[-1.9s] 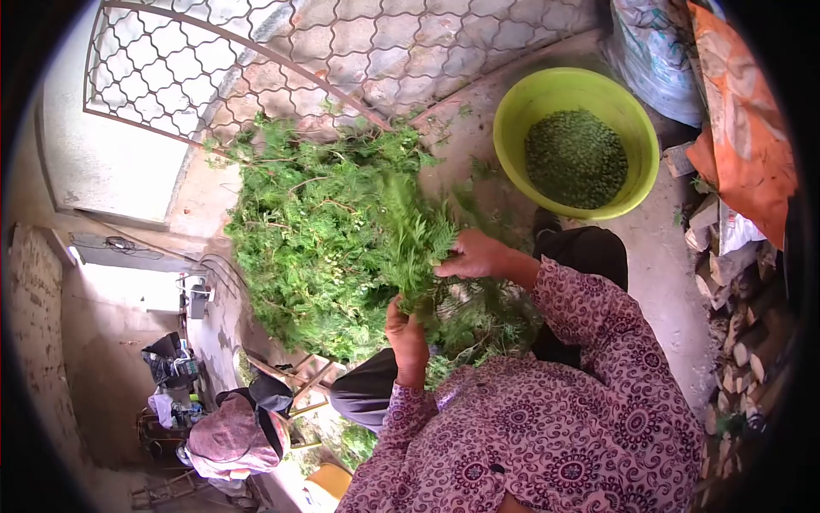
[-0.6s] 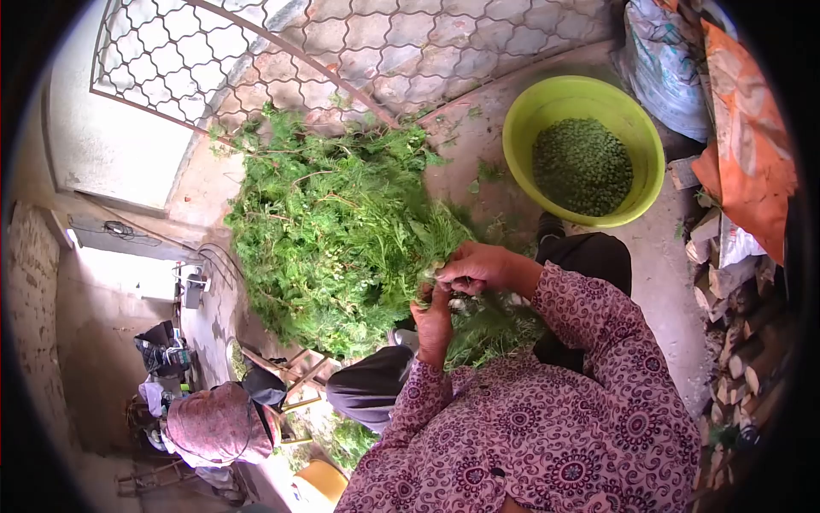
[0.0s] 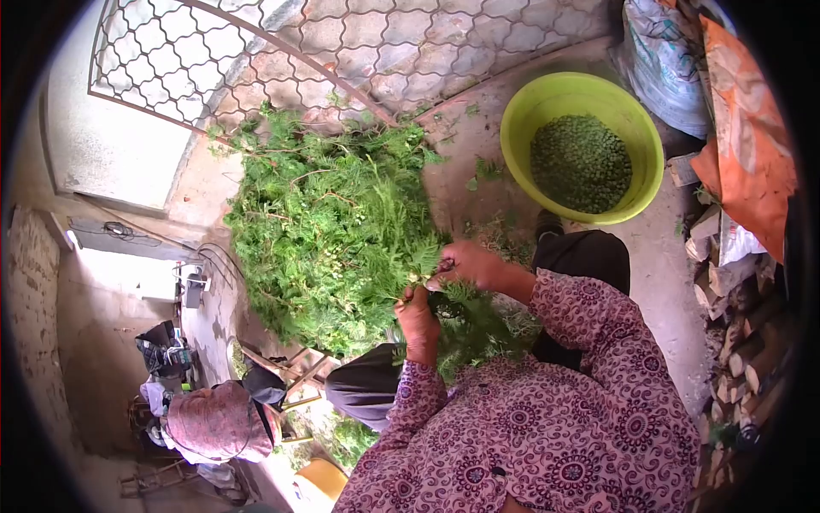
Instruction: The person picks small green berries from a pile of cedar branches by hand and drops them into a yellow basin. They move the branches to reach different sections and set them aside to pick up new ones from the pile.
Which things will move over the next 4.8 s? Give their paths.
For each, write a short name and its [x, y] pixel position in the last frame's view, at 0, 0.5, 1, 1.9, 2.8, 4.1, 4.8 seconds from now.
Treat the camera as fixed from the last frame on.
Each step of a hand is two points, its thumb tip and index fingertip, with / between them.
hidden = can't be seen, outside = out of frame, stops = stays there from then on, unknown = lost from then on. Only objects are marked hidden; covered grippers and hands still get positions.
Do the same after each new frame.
green cedar branch: [433, 280] [430, 277] [428, 284] [439, 287] [441, 282] [445, 280] [446, 267]
left hand: [422, 284]/[420, 290] [424, 282]/[425, 284] [418, 290]/[416, 280] [421, 284]/[416, 279] [447, 286]/[450, 281] [456, 295]/[453, 286] [441, 282]/[442, 278]
right hand: [434, 282]/[436, 270] [435, 298]/[435, 294] [427, 293]/[435, 280] [506, 173]/[508, 144] [447, 287]/[447, 279] [450, 297]/[443, 283] [439, 288]/[437, 277]

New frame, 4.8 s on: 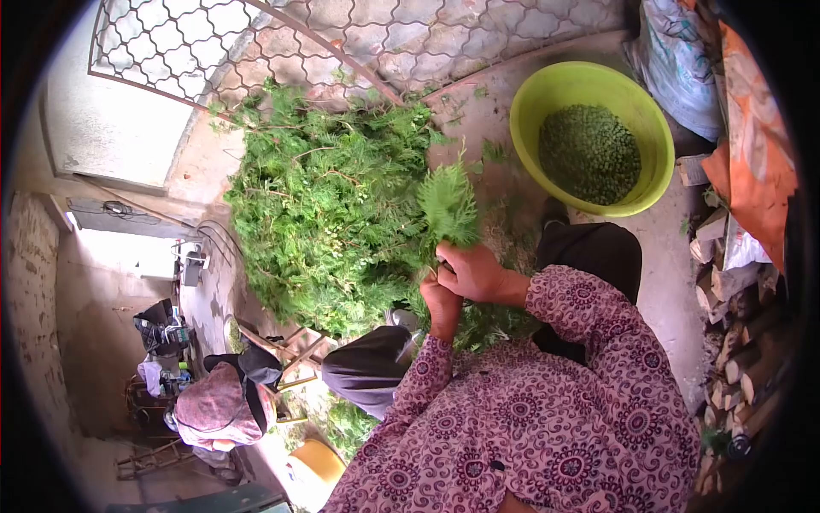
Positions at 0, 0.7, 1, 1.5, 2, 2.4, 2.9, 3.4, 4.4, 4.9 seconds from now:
green cedar branch: [451, 250] [440, 262] [440, 263] [440, 259] [440, 274] [409, 267] [404, 263] [391, 266] [278, 336] [268, 448]
left hand: [445, 265]/[446, 260] [448, 263]/[448, 263] [452, 263]/[451, 262] [426, 272]/[437, 263] [425, 261]/[422, 252] [367, 267]/[377, 254] [340, 281]/[362, 265] [329, 281]/[360, 264] [241, 364]/[239, 363] [287, 456]/[268, 459]
right hand: [443, 271]/[441, 259] [437, 265]/[444, 250] [447, 265]/[452, 249] [435, 285]/[445, 281] [446, 235]/[448, 238] [461, 204]/[463, 211] [468, 194]/[469, 199] [469, 192]/[469, 199] [482, 176]/[484, 186] [485, 173]/[487, 184]

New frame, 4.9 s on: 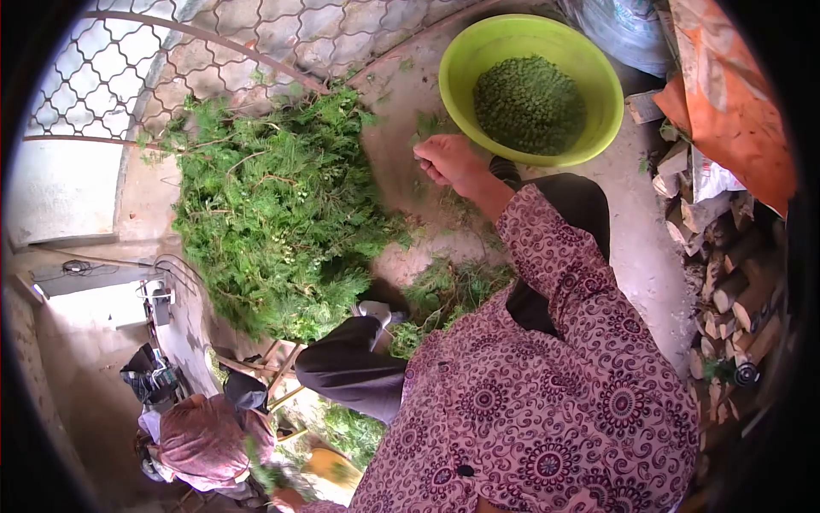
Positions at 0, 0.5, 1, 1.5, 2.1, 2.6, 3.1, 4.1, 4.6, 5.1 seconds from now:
left hand: [296, 475]/[280, 483] [320, 416]/[304, 415] [320, 281]/[309, 266] [327, 267]/[319, 249] unknown
right hand: [417, 146]/[421, 157] [445, 182]/[450, 188] [479, 227]/[487, 234] [525, 285]/[528, 280] [515, 289]/[517, 290] [509, 271]/[509, 275] [496, 268]/[499, 273] [431, 201]/[433, 199] [418, 181]/[420, 177] [427, 205]/[429, 209]

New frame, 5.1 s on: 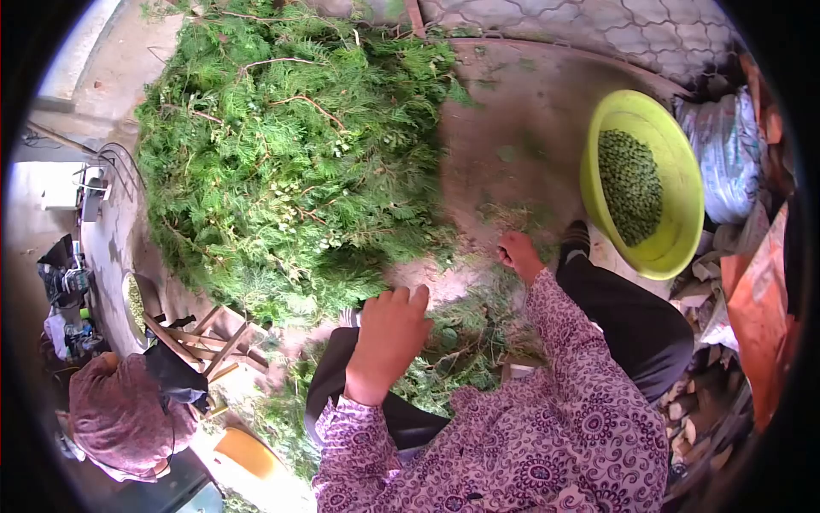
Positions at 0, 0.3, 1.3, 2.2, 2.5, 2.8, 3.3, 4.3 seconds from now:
cedar branch with berries: hidden hidden [349, 187] [355, 161] [339, 167] [363, 204] [437, 221] [359, 226]
left hand: [427, 323]/[423, 297] [429, 333]/[427, 307] [423, 344]/[420, 320] [404, 341]/[401, 315] [413, 335]/[409, 310] [420, 334]/[415, 307] [420, 339]/[415, 311] [355, 348]/[345, 329]
right hand: [498, 238]/[500, 244] [472, 247]/[472, 248] [627, 163]/[654, 151] [365, 193]/[393, 170] [363, 199]/[378, 198] [406, 236]/[409, 227] [521, 264]/[525, 229] [317, 243]/[330, 234]

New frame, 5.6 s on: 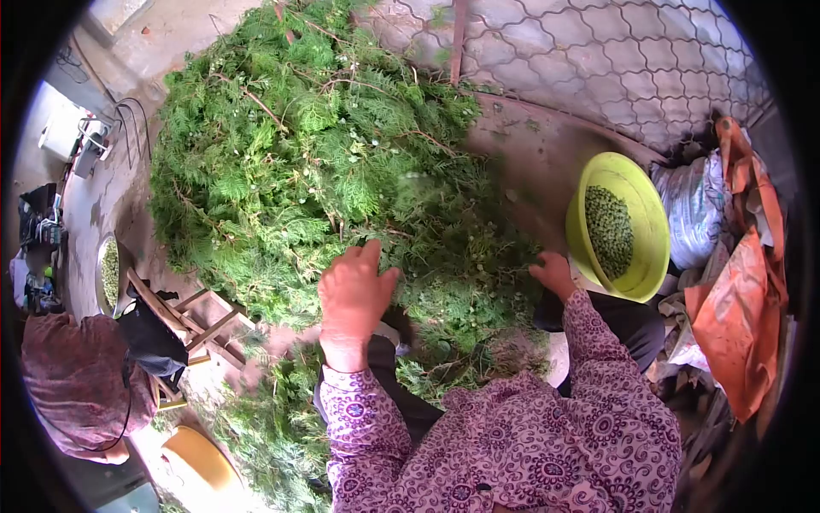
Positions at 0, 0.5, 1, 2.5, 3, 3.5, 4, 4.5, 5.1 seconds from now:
cedar branch with berries: [487, 263] [470, 243] [470, 243] hidden hidden hidden hidden hidden hidden
forked cedar branch: [378, 180] [378, 180] [336, 158] [503, 216] [602, 172] [623, 208] [646, 223] [598, 160] [618, 166]
left hand: [392, 272]/[374, 258] [376, 279]/[360, 254] [380, 285]/[366, 255] [450, 274]/[437, 255] [478, 272]/[463, 252] [490, 239]/[478, 213] [554, 250]/[548, 227] [492, 202]/[494, 200] [505, 207]/[510, 206]
right hand: [529, 271]/[537, 259] [403, 228]/[408, 222] [362, 170]/[368, 171] [515, 229]/[517, 238] [592, 189]/[586, 189] [590, 187]/[587, 171] [577, 199]/[568, 186] [604, 166]/[595, 160] [516, 226]/[529, 210]

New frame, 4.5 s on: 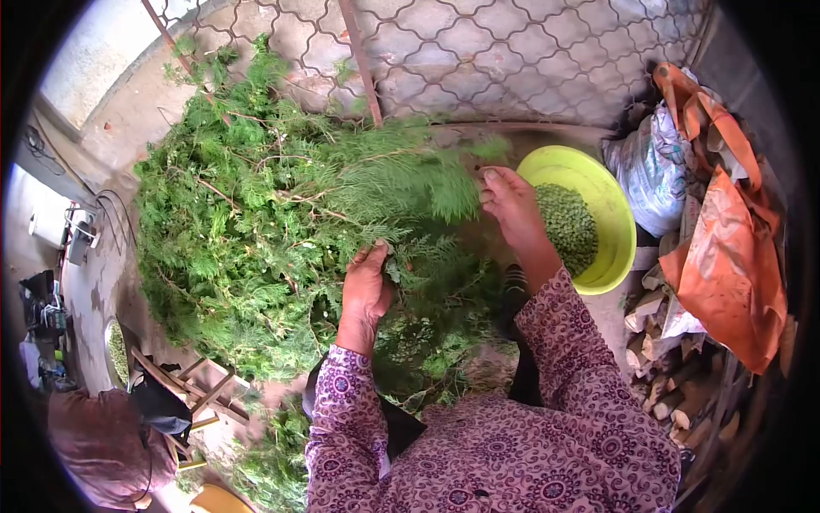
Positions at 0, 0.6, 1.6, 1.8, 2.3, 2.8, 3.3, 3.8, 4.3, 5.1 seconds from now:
forked cedar branch: [397, 199] [422, 191] [388, 214] [386, 207] [376, 214] [397, 208] [382, 210] [393, 205] [434, 193] [413, 205]
left hand: [382, 247]/[385, 243] [394, 248]/[404, 245] [371, 248]/[381, 245] [374, 249]/[385, 248] [365, 250]/[385, 246] [370, 252]/[383, 247] [344, 248]/[363, 237] [345, 249]/[361, 240] [358, 237]/[375, 252] [361, 243]/[374, 251]
right hand: [486, 178]/[477, 173] [404, 263]/[414, 245] [405, 276]/[408, 262] [401, 275]/[404, 260] [412, 248]/[404, 251] [403, 280]/[407, 267] [522, 175]/[525, 168] [471, 212]/[469, 195] [427, 237]/[431, 236] [446, 212]/[445, 213]

